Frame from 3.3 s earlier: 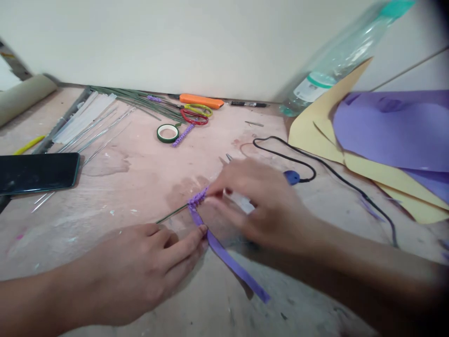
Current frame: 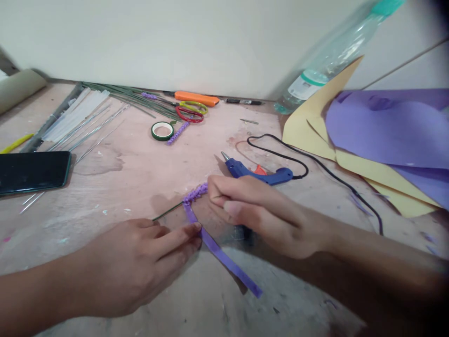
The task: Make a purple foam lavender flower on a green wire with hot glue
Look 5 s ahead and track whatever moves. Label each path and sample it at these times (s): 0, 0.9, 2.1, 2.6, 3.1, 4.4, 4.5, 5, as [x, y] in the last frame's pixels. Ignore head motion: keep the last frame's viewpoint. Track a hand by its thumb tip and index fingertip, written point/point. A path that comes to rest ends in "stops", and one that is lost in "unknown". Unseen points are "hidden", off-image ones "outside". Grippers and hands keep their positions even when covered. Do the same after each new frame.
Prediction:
purple foam lavender flower on green wire: [187, 201] [187, 201] [187, 201] [187, 201] [187, 201] [188, 194] [186, 188] [182, 209]
left hand: [173, 268]/[198, 250] [174, 269]/[200, 249] [177, 269]/[199, 247] [178, 271]/[203, 250] [177, 268]/[197, 250] [161, 207]/[153, 219] [159, 206]/[152, 217] [177, 227]/[168, 233]
right hand: [212, 204]/[231, 221] [191, 206]/[192, 207] [193, 214]/[199, 220] [258, 167]/[282, 192] [215, 170]/[218, 175] [230, 168]/[233, 165] [215, 189]/[210, 182] [192, 218]/[188, 226]

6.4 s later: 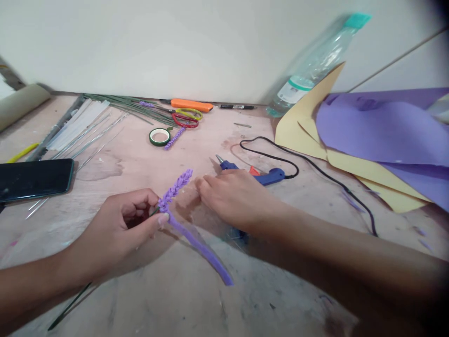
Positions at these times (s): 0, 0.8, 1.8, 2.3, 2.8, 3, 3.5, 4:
purple foam lavender flower on green wire: [163, 204] [173, 223] [179, 211] [183, 206] stops
blue hot glue gun: [246, 175] [246, 175] [269, 176] [263, 164] [257, 151] [254, 146] [238, 214] [234, 215]
left hand: [167, 214]/[161, 227] [171, 229]/[164, 238] [173, 251]/[183, 247] [180, 257]/[194, 250] [173, 262]/[195, 252] [172, 260]/[194, 251] [175, 263]/[193, 252] [167, 260]/[195, 254]
right hand: [211, 188]/[206, 198] [205, 5]/outside [252, 185]/[253, 184] unknown

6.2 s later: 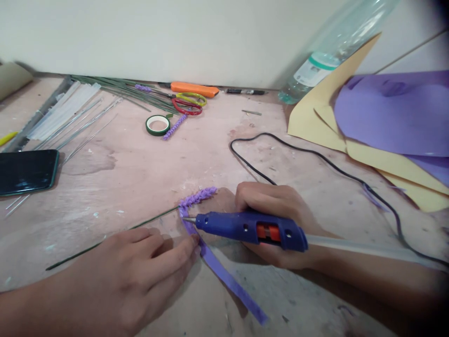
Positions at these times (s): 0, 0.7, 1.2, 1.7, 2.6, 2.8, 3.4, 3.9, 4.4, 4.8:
purple foam lavender flower on green wire: [184, 205] [184, 205] [184, 205] [184, 205] [181, 178] [178, 184] [174, 186] [178, 191] [180, 198] [180, 195]
blue hot glue gun: [253, 229] [254, 233] [267, 199] [281, 161] [269, 166] stops
left hand: [164, 277]/[191, 262] [169, 275]/[193, 262] [172, 277]/[198, 259] [167, 282]/[185, 261] [157, 232]/[138, 248] [160, 222]/[169, 198] [163, 217]/[181, 194] [166, 222]/[183, 197] [172, 226]/[187, 202] [170, 223]/[185, 203]

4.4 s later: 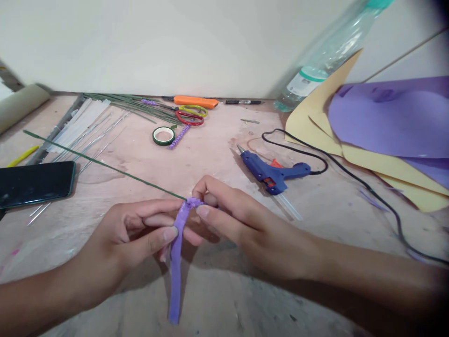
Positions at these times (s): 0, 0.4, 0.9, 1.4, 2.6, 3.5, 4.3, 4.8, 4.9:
left hand: [184, 229]/[196, 207] [182, 227]/[194, 208] [181, 225]/[195, 205] [184, 228]/[195, 208] [183, 219]/[192, 208] [183, 223]/[191, 223] [184, 220]/[192, 218] [182, 223]/[188, 232] [177, 219]/[178, 241]
right hand: [197, 201]/[200, 215] [195, 195]/[211, 223] [195, 202]/[205, 226] [193, 208]/[201, 221] [193, 205]/[194, 216] [196, 207]/[210, 237] [192, 214]/[201, 227] [194, 217]/[203, 228] [196, 215]/[204, 224]

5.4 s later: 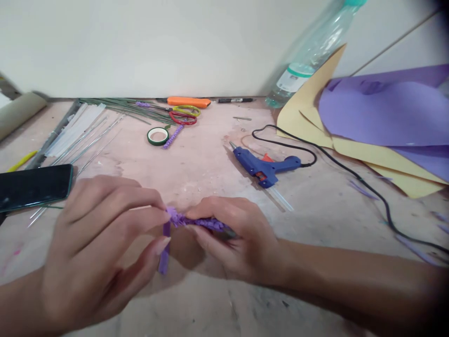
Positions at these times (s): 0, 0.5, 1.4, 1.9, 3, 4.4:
purple foam lavender flower on green wire: [173, 216] [177, 231] [188, 228] [180, 207] [182, 197] [184, 198]
blue hot glue gun: [258, 168] [258, 168] [258, 168] [258, 168] [249, 217] [245, 219]
left hand: [150, 239]/[161, 235] [170, 227]/[169, 245] [192, 231]/[179, 251] [179, 206]/[171, 227] [176, 203]/[183, 206] [177, 208]/[182, 209]
right hand: [186, 226]/[183, 228] [186, 233]/[187, 236] [195, 227]/[192, 230] unknown

